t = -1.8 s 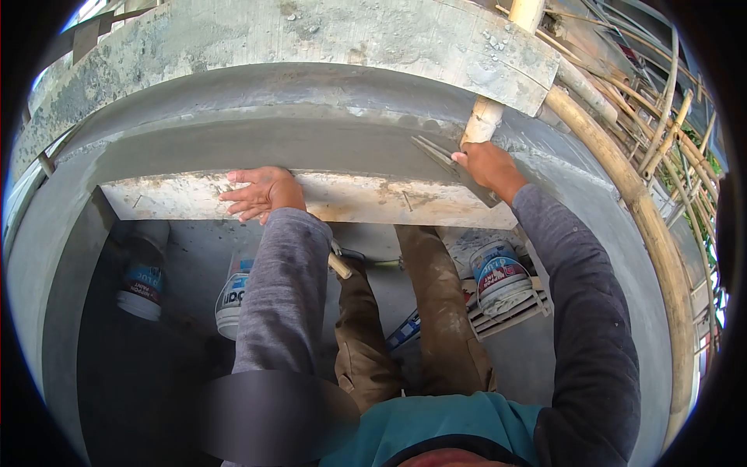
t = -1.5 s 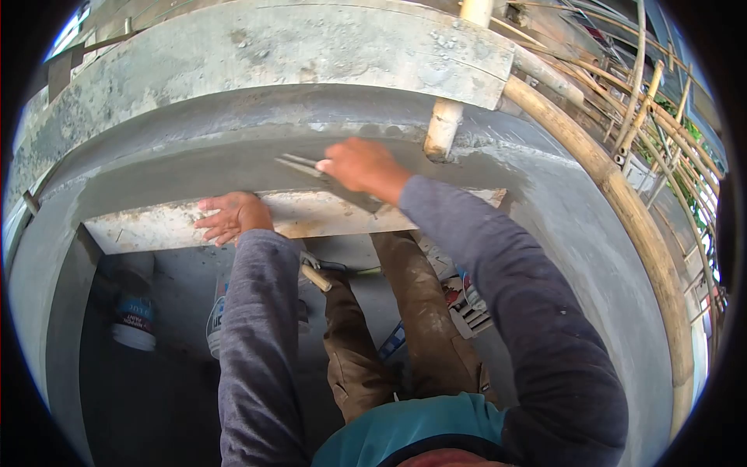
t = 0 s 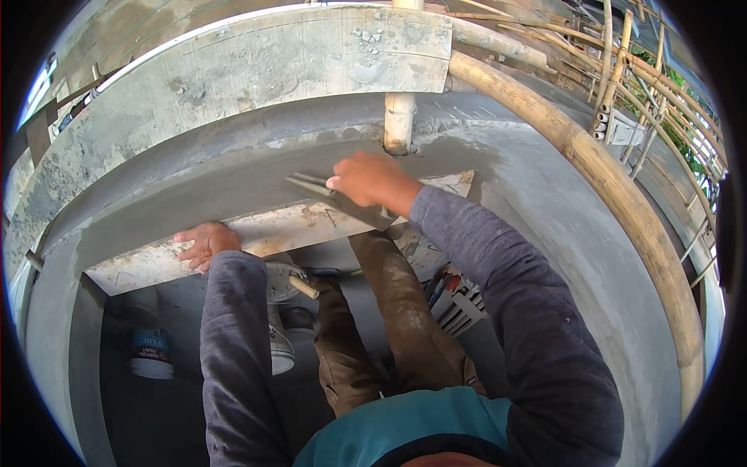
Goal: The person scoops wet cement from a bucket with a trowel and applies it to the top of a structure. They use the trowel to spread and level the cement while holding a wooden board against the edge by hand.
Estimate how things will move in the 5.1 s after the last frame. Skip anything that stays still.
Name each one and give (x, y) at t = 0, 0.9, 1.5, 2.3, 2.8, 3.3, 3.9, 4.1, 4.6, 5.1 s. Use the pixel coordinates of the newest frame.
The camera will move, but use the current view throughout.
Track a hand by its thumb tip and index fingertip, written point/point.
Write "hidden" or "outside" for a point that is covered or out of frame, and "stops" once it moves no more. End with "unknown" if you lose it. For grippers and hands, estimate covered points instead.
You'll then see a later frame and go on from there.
metal finishing trowel: (341, 201) (449, 197) (430, 156) (465, 184) (477, 190) (462, 205) (455, 203) (482, 173) (390, 269) (292, 368)
right hand: (331, 178)/(346, 177) (466, 195)/(472, 185) (425, 136)/(438, 143) (467, 163)/(472, 161) (480, 171)/(488, 169) (463, 190)/(467, 184) (459, 186)/(468, 179) (479, 158)/(488, 155) (389, 268)/(391, 252) (301, 370)/(289, 358)

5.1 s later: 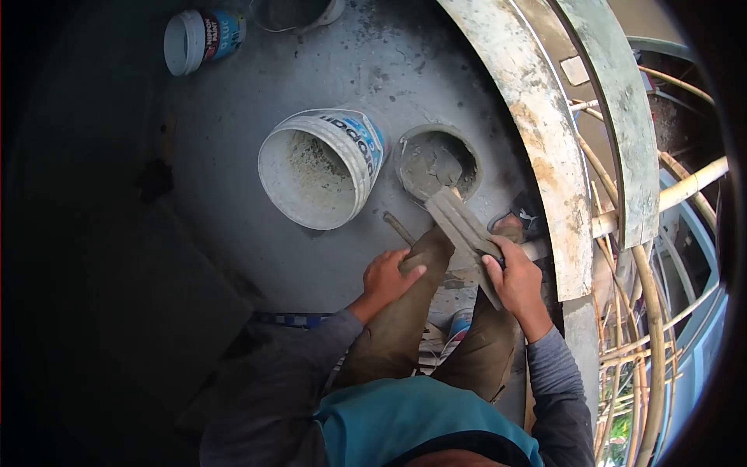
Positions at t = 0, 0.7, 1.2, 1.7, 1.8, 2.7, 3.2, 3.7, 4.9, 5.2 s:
metal finishing trowel: (469, 243) (331, 151) (316, 219) (570, 307) (591, 318) (596, 298) (589, 293) (589, 289) (599, 292) (594, 283)
left hand: (423, 266)/(409, 249) (407, 296)/(396, 281) (417, 288)/(408, 272) (524, 126)/(487, 105) (580, 117)/(543, 91) (589, 120)/(549, 98) stops
right hand: (488, 257)/(496, 235) (333, 174)/(338, 171) (322, 217)/(331, 198) (579, 320)/(583, 301) (598, 331)/(602, 317) (606, 291)/(600, 295) (598, 286)/(594, 291) (599, 281)/(594, 284) (612, 288)/(604, 289) (605, 275)/(599, 280)

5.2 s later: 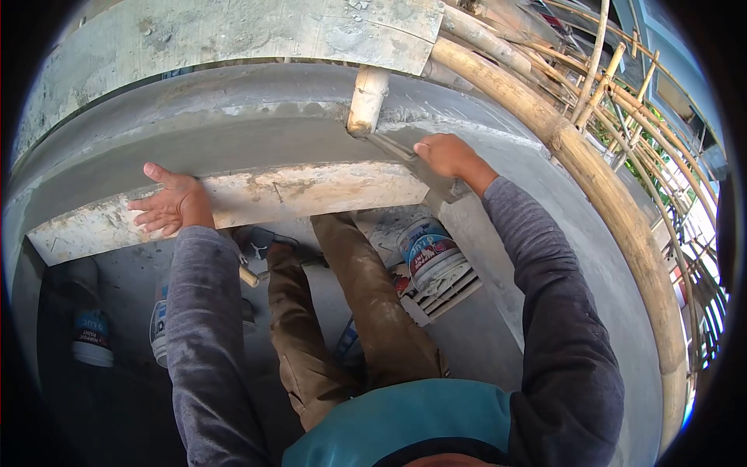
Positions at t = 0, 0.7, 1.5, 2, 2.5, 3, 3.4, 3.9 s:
metal finishing trowel: (418, 167) (433, 167) (446, 168) (468, 181) (472, 180) (495, 182) (479, 176) (461, 173)
right hand: (420, 146)/(426, 149) (436, 147)/(439, 147) (445, 148)/(449, 148) (468, 161)/(471, 161) (470, 161)/(474, 163) (493, 164)/(497, 164) (479, 159)/(484, 160) (453, 155)/(457, 156)

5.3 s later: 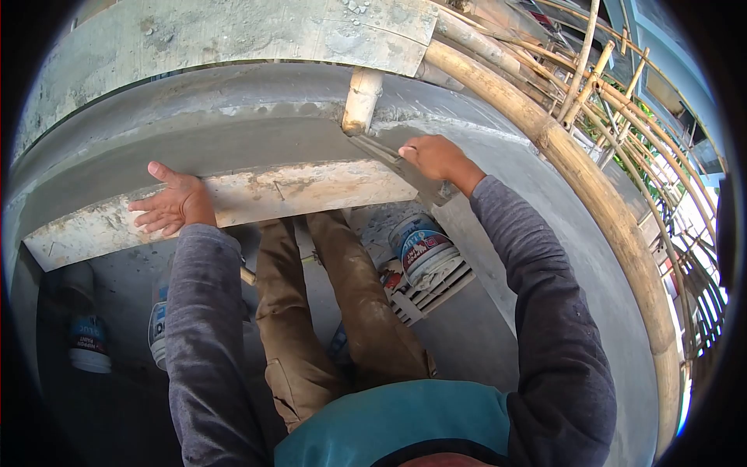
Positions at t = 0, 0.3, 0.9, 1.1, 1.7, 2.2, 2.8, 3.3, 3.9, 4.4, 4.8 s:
metal finishing trowel: (403, 167) (413, 171) (420, 169) (400, 176) (404, 149) (407, 105) (462, 175) (328, 185) (347, 160) (409, 186) (417, 189)
right hand: (405, 148)/(411, 149) (417, 153)/(421, 154) (418, 153)/(427, 151) (411, 164)/(429, 159) (416, 143)/(436, 138) (417, 126)/(420, 126) (454, 151)/(463, 156) (325, 148)/(338, 154) (351, 138)/(360, 140) (419, 199)/(420, 198) (419, 216)/(429, 206)

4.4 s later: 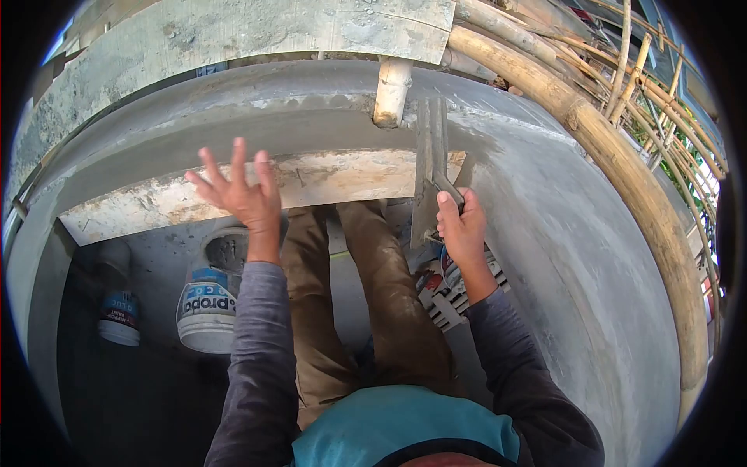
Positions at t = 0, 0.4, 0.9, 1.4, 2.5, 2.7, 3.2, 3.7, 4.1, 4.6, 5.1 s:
metal finishing trowel: (431, 175) (443, 179) (443, 169) (435, 149) (430, 149) (432, 150) (421, 181) (402, 175) (461, 167) (426, 172) (412, 162)
left hand: (264, 152)/(236, 142) (378, 153)/(375, 143) (333, 141)/(317, 133) (191, 154)/(174, 194) unknown
right hand: (440, 189)/(444, 189) (443, 209)/(457, 199) (433, 205)/(451, 183) (434, 192)/(442, 169) (431, 199)/(432, 167) (434, 201)/(435, 168) (427, 154)/(440, 166) (403, 142)/(409, 152) (469, 141)/(472, 141) (437, 154)/(441, 152) (420, 140)/(426, 140)

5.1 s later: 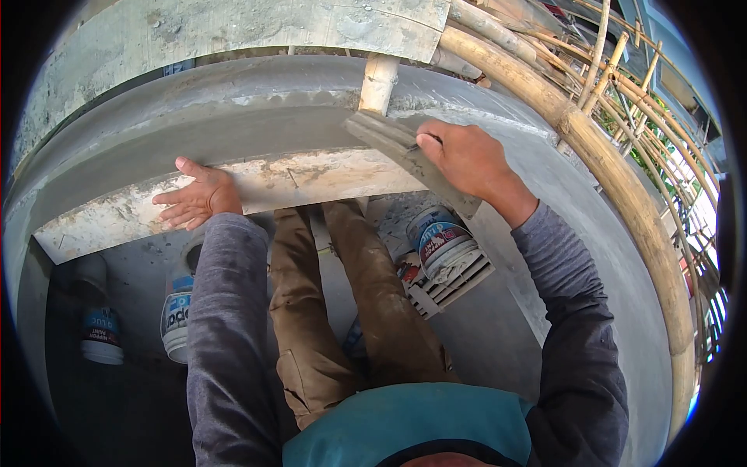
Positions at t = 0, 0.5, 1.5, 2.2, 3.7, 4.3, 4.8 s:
metal finishing trowel: (414, 161) (413, 163) (374, 176) (408, 158) (395, 229) (371, 259) (314, 294)
right hand: (424, 140)/(426, 140) (429, 141)/(431, 143) (378, 149)/(382, 158) (405, 130)/(411, 139) (399, 217)/(400, 219) (372, 246)/(380, 236) (320, 290)/(323, 273)

